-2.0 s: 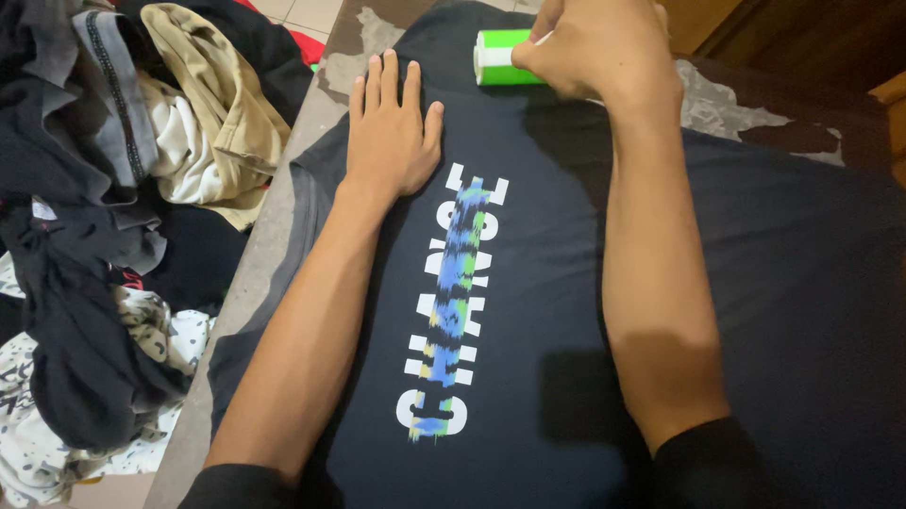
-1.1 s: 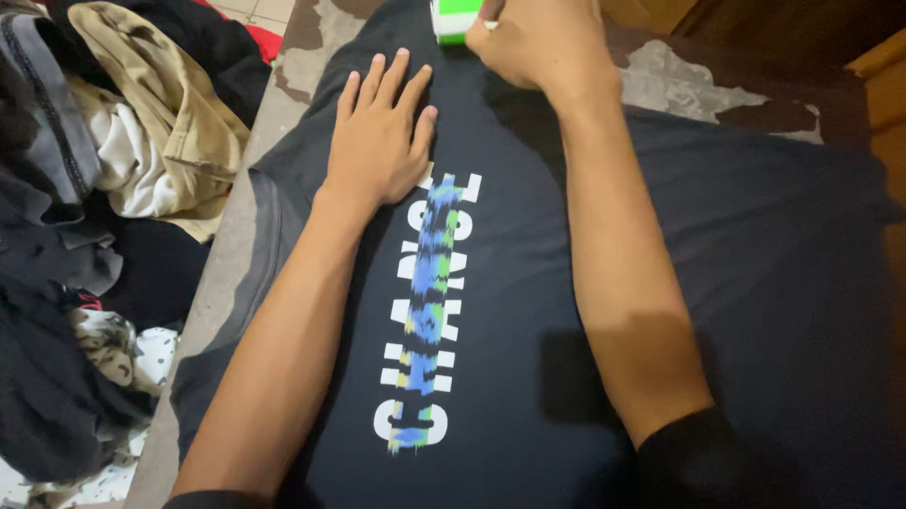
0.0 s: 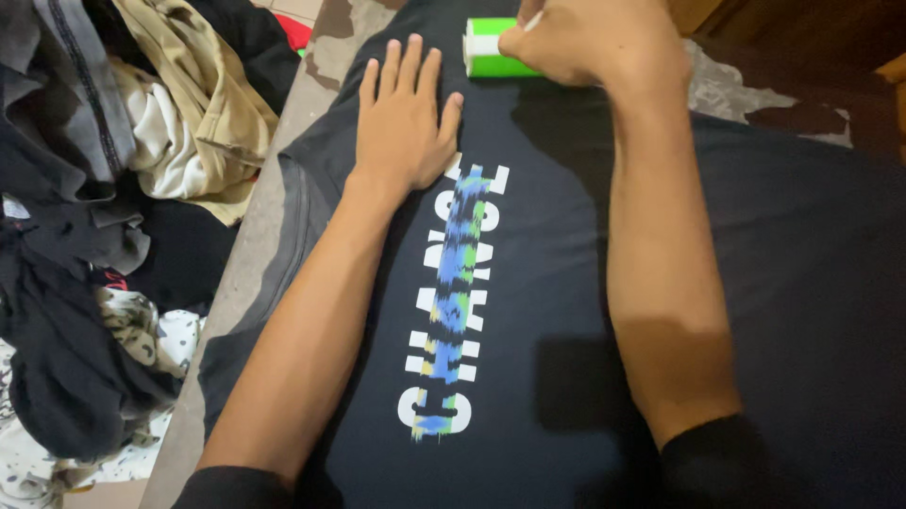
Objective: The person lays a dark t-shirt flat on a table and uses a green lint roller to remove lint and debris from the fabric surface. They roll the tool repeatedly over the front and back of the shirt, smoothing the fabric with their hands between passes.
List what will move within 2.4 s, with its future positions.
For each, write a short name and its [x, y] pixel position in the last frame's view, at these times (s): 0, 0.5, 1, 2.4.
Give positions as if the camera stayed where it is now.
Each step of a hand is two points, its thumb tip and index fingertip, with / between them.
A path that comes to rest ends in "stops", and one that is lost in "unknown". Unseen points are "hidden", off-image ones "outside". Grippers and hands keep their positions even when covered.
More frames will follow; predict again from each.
green and white lint roller: [498, 48] [502, 45] outside [456, 43]
left hand: [455, 103]/[432, 52] [445, 96]/[395, 50] [433, 96]/[398, 49] [438, 97]/[403, 49]
right hand: [520, 42]/[534, 25] [519, 22]/[531, 11] [476, 29]/[486, 15] [478, 38]/[495, 27]

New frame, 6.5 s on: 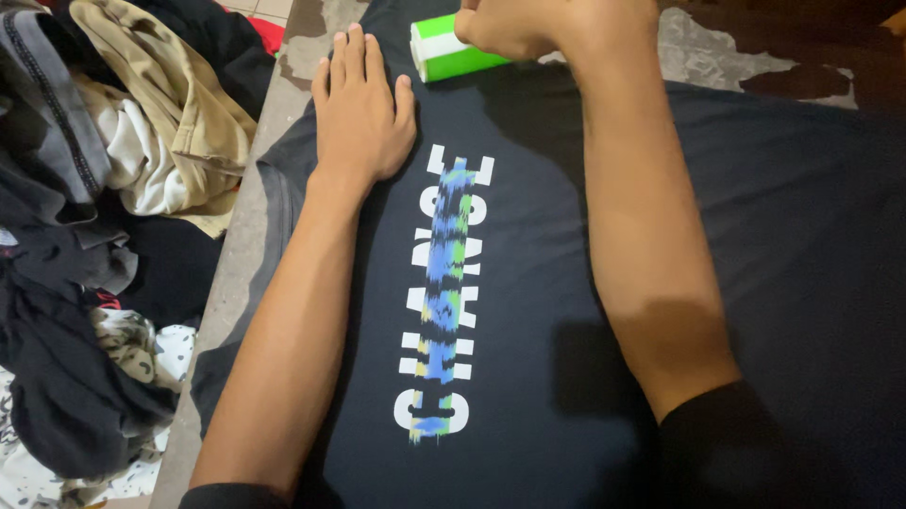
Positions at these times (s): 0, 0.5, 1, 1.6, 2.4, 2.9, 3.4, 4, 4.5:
green and white lint roller: [456, 48] [422, 15] [432, 38] [446, 69] [474, 226] [478, 151] [472, 117] [453, 92] [484, 164]
left hand: [402, 83]/[364, 37] [400, 84]/[362, 38] [400, 87]/[363, 42] [396, 110]/[362, 67] [413, 176]/[387, 130] [410, 178]/[380, 134] [410, 177]/[371, 135] [399, 174]/[352, 134] [367, 182]/[354, 141]
right hand: [472, 17]/[490, 27] [450, 20]/[451, 3] unknown

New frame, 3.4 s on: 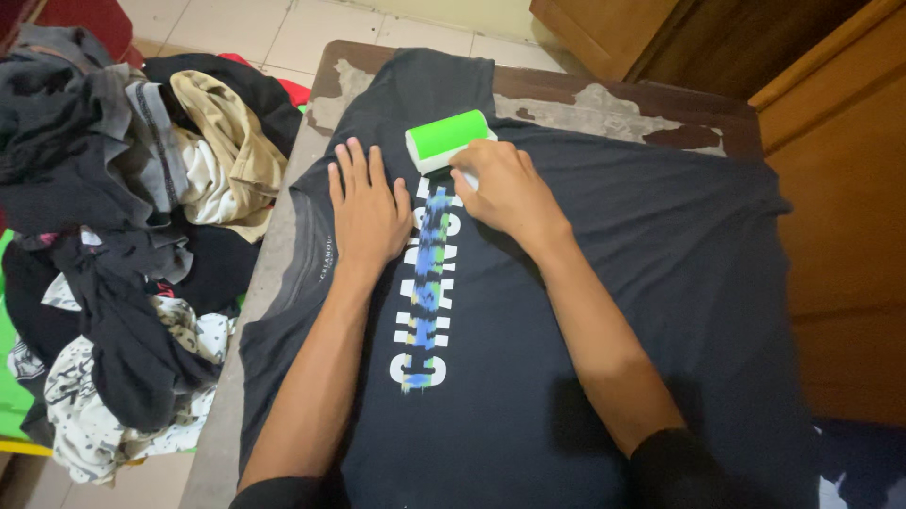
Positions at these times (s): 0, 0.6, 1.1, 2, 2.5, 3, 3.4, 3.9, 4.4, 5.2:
green and white lint roller: [449, 141] [436, 122] [457, 177] [413, 116] [410, 147] [445, 178] [341, 103] [380, 142] [399, 158] [361, 136]
left hand: [400, 185]/[371, 150] [392, 181]/[355, 148] [365, 186]/[357, 153] [367, 198]/[330, 156] [363, 197]/[329, 158] [362, 196]/[327, 156] [362, 194]/[325, 154] [357, 187]/[313, 152] [305, 162]/[276, 141] [324, 166]/[325, 147]
right hand: [454, 176]/[451, 167] [447, 157]/[440, 143] [483, 171]/[480, 159] [425, 143]/[421, 127] [433, 142]/[428, 130] [463, 153]/[450, 145] [368, 123]/[359, 109] [415, 132]/[399, 124] [427, 144]/[416, 133] [388, 160]/[379, 147]

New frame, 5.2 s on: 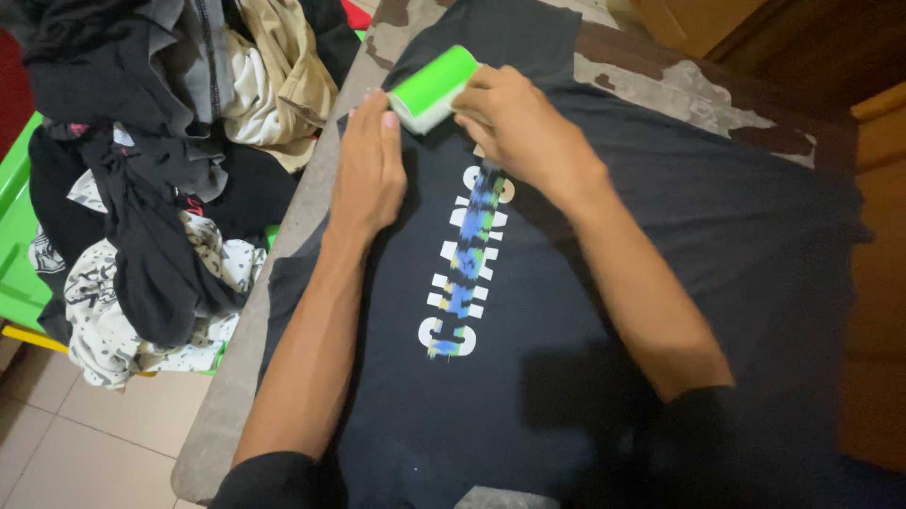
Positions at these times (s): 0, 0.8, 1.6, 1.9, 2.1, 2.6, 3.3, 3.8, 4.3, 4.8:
green and white lint roller: [435, 89] [446, 100] [483, 152] [488, 184] [445, 100] [502, 218] [607, 89] [613, 200] [626, 93] [615, 151]
left hand: [385, 116]/[387, 94] [386, 116]/[387, 94] [393, 116]/[392, 96] [395, 118]/[394, 96] [394, 116]/[393, 92] [435, 144]/[434, 104] [522, 197]/[506, 140] [537, 147]/[517, 92] [541, 146]/[522, 92] [538, 143]/[527, 95]
right hand: [459, 122]/[451, 105] [473, 133]/[455, 120] [510, 181]/[501, 180] [527, 201]/[513, 185] [473, 122]/[455, 107] [536, 227]/[524, 213] [598, 121]/[599, 108] [637, 194]/[636, 181] [614, 145]/[612, 118] [645, 172]/[631, 158]

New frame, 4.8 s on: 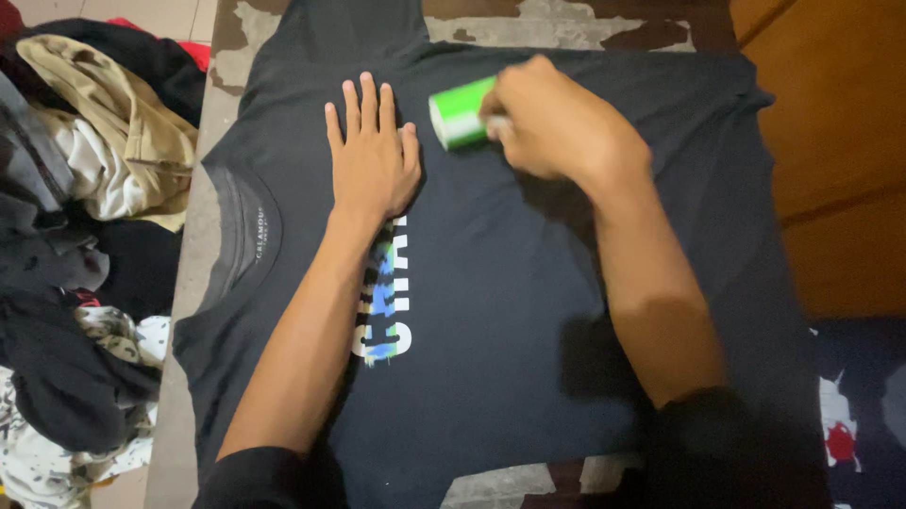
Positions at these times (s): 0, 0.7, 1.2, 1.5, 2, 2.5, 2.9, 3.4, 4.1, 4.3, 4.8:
green and white lint roller: [466, 115] [486, 134] [484, 97] [540, 135] [540, 96] [516, 46] [536, 102] [527, 67] [533, 97] [536, 106] [538, 117]
left hand: [408, 130]/[382, 87] [426, 116]/[409, 66] [427, 78]/[403, 36] [436, 88]/[431, 54] [452, 89]/[434, 40] [474, 108]/[458, 52] stops
right hand: [499, 126]/[485, 117] [527, 121]/[508, 113] [525, 99]/[508, 84] [578, 123]/[560, 109] [594, 98]/[563, 76] [551, 65]/[534, 37] [569, 87]/[565, 70] [574, 103]/[550, 64] [573, 120]/[559, 82] [581, 107]/[567, 85] [583, 117]/[565, 92]

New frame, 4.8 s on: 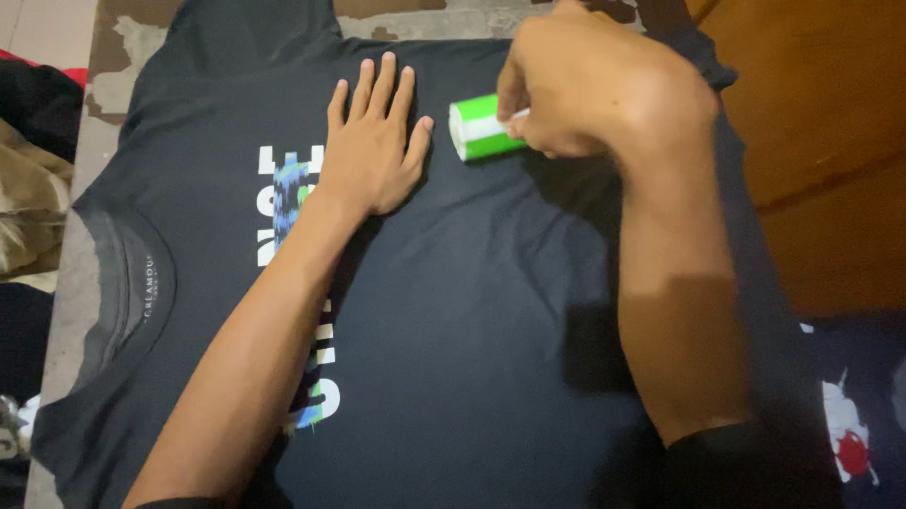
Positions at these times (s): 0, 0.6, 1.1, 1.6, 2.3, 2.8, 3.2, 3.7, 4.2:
green and white lint roller: [487, 127] [492, 128] [486, 114] [471, 89] [446, 85] [464, 84] [464, 93] [470, 116] [490, 111]
left hand: [426, 124]/[405, 67] [425, 125]/[404, 70] [425, 124]/[405, 68] [424, 125]/[404, 71] [500, 48]/outside unknown
right hand: [532, 123]/[512, 101] [534, 114]/[513, 95] [528, 107]/[511, 86] [517, 98]/[493, 75] [502, 101]/[478, 82] [506, 100]/[487, 77] [509, 105]/[492, 85] [523, 111]/[522, 95] [512, 105]/[512, 107]

